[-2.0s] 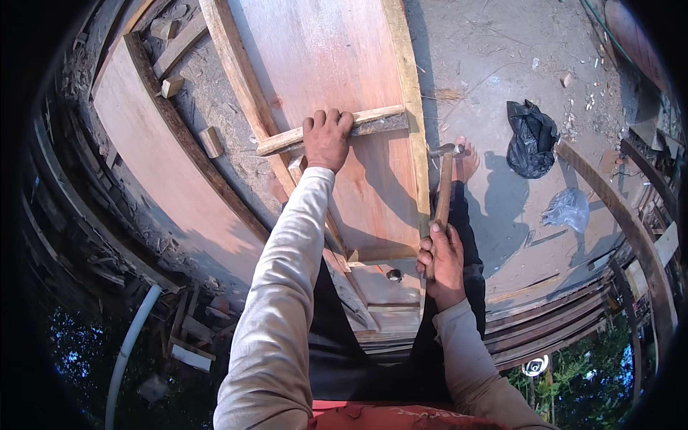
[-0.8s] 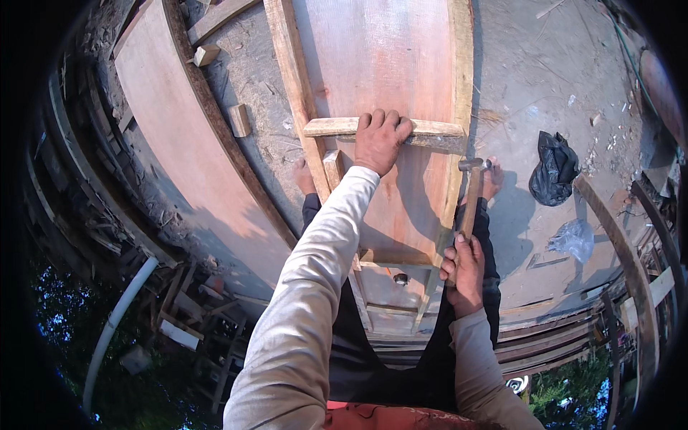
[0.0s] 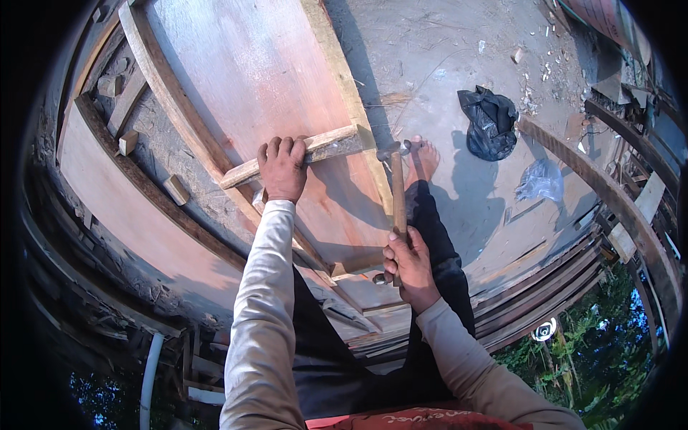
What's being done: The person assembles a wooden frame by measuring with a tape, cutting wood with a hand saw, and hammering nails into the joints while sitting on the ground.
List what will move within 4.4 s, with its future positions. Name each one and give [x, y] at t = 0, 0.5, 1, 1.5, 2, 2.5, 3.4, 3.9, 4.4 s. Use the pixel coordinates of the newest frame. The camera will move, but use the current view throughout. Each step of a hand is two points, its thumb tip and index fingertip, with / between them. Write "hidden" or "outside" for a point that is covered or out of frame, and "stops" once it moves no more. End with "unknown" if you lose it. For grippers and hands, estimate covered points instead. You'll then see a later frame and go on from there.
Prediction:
short wooden batten with dark bark edge: [290, 157] [289, 150] [286, 150] [290, 151] [291, 148] [367, 161] [380, 249] [394, 280] [366, 157]
hammer with wooden handle: [399, 201] [422, 197] [454, 90] [417, 43] [416, 34] [405, 25] [427, 59] stops
left hand: [301, 157]/[300, 144] [298, 153]/[296, 138] [293, 152]/[293, 140] [297, 152]/[296, 140] [299, 143]/[299, 137] [375, 160]/[374, 160] [399, 243]/[378, 257] [412, 253]/[411, 253] [379, 174]/[353, 175]
right hand: [390, 234]/[393, 235] [401, 234]/[401, 235] [463, 130]/[464, 115] [421, 58]/[429, 48] [421, 51]/[434, 44] [404, 42]/[415, 30] [430, 159]/[422, 147] [442, 255]/[418, 245] [429, 161]/[421, 134]

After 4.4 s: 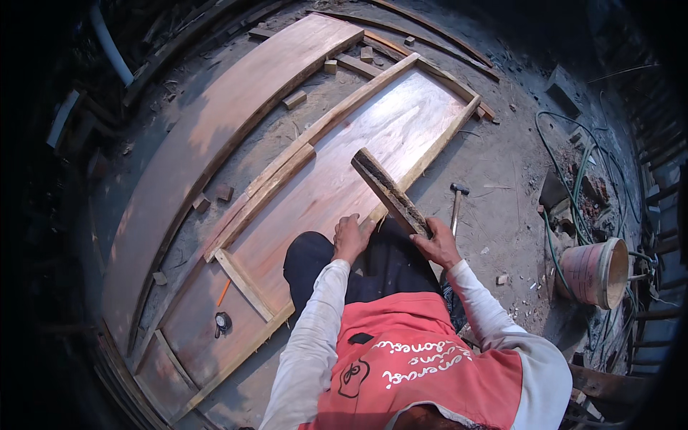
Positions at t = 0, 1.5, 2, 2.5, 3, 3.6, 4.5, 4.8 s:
short wooden batten with dark bark edge: [391, 193] [443, 81] [446, 79] [422, 96] [324, 199] [290, 232] [302, 230] [286, 237]
hand saw with black handle: outside outside outside outside outside outside outside [240, 422]
left hand: [372, 225]/[359, 210] [362, 232]/[358, 237] [356, 238]/[352, 245] [363, 222]/[359, 230] [300, 227]/[296, 222] [262, 412]/[254, 421] [284, 422]/[270, 426] [276, 412]/[269, 414]
right hand: [413, 238]/[423, 225] [461, 100]/[466, 92] [460, 95]/[466, 86] [435, 116]/[440, 115] [351, 213]/[350, 213] [316, 237]/[323, 242] [333, 241]/[342, 240] [322, 246]/[329, 241]

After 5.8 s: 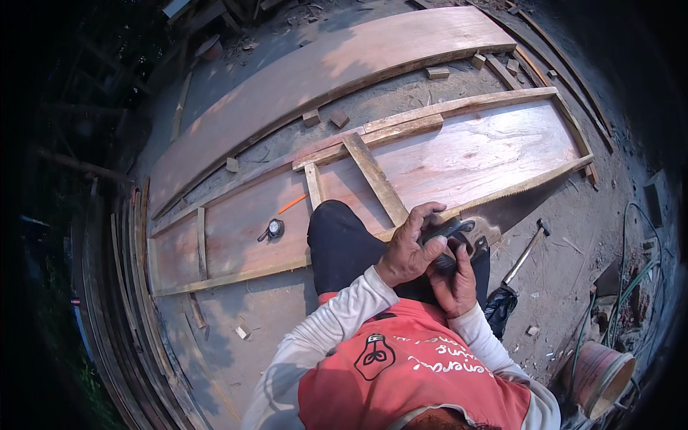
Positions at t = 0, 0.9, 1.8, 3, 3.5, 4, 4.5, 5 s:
short wooden batten with dark bark edge: [376, 180] [326, 136] [328, 149] [327, 147] [326, 147] [328, 146] stops
hand saw with black handle: [495, 213] [460, 153] [399, 139] [401, 129] [407, 129] [405, 126] [396, 109] [393, 104]
left hand: [433, 233]/[429, 209] [343, 133]/[340, 119] [360, 126]/[354, 128] [354, 126]/[350, 129] [353, 126]/[347, 132] [354, 126]/[350, 129] [357, 124]/[351, 133] [358, 126]/[352, 135]
right hand: [466, 246]/[450, 238] [477, 249]/[483, 243] [426, 210]/[430, 203] [416, 195]/[422, 189] [424, 191]/[428, 187] [420, 183]/[426, 182] [405, 168]/[412, 168] [400, 161]/[407, 160]

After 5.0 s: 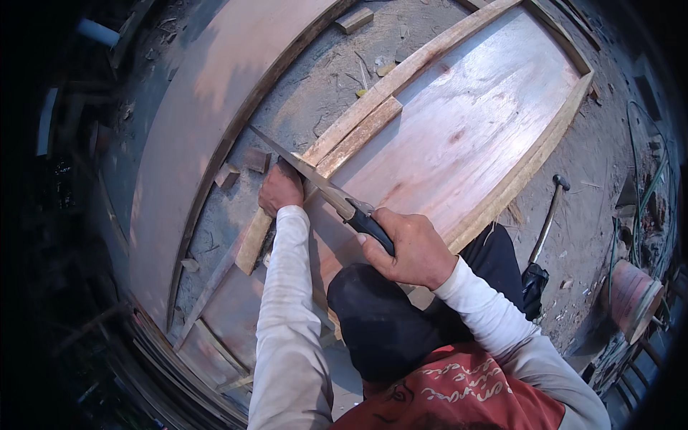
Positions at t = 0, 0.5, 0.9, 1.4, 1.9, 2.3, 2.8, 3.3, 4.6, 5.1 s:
hand saw with black handle: [320, 185] [338, 209] [332, 200] [368, 232] [378, 240] [383, 245] [347, 216] [317, 176] [310, 179] [322, 195]
right hand: [377, 247]/[384, 233] [405, 283]/[409, 265] [399, 277]/[404, 257] [433, 310]/[436, 293] [437, 316]/[436, 296] [435, 316]/[436, 296] [405, 283]/[414, 269] [374, 248]/[380, 231] [366, 243]/[377, 232] [382, 267]/[392, 254]

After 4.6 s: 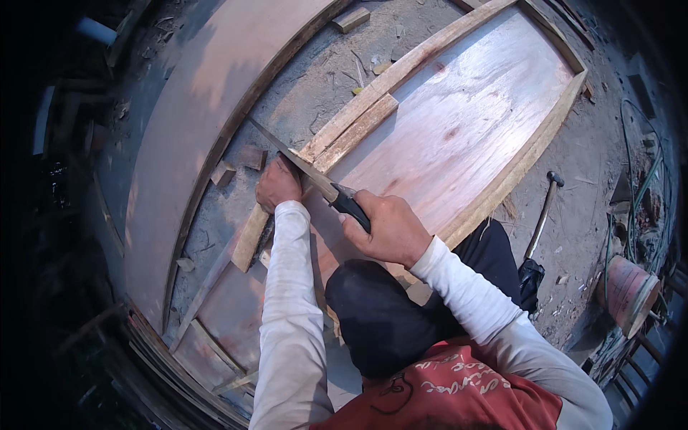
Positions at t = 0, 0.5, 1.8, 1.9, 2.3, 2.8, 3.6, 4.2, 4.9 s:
short wooden batten with dark bark edge: [265, 207] [263, 211] [260, 209] [260, 211] [259, 208] [262, 208] [258, 208] [255, 212] [430, 164]
hand saw with black handle: [308, 172] [319, 187] [337, 206] [376, 239] [384, 235] [362, 221] [376, 227] [367, 177] [333, 210]
left hand: [281, 157]/[280, 168] [274, 157]/[273, 169] [274, 157]/[274, 169] [271, 155]/[271, 167] [274, 155]/[274, 166] [276, 152]/[275, 165] [273, 158]/[272, 170] [297, 188]/[268, 169] [421, 143]/[410, 118]
right hand: [364, 235]/[375, 224] [380, 259]/[390, 246] [384, 277]/[398, 259] [415, 308]/[425, 287] [421, 307]/[429, 287] [411, 287]/[415, 268] [432, 292]/[429, 275] [406, 258]/[411, 241] [451, 229]/[465, 190]

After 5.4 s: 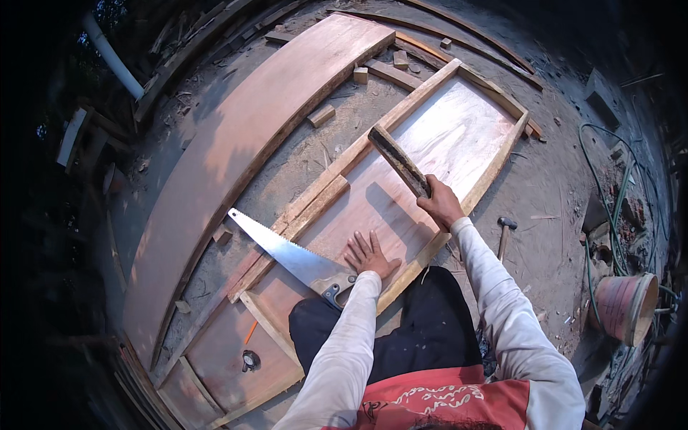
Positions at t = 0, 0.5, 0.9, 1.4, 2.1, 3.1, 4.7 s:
short wooden batten with dark bark edge: [406, 172] [401, 177] [406, 181] [406, 185] [399, 184] [412, 174] [424, 175]
hammer with wooden handle: [502, 247] [502, 247] [502, 247] [498, 250] [494, 253] [496, 264] [459, 136]
right hand: [421, 200]/[428, 182] [414, 200]/[421, 186] [411, 201]/[419, 185] [484, 218]/[496, 204] [487, 277]/[497, 270] [489, 282]/[503, 276] [446, 155]/[451, 146]

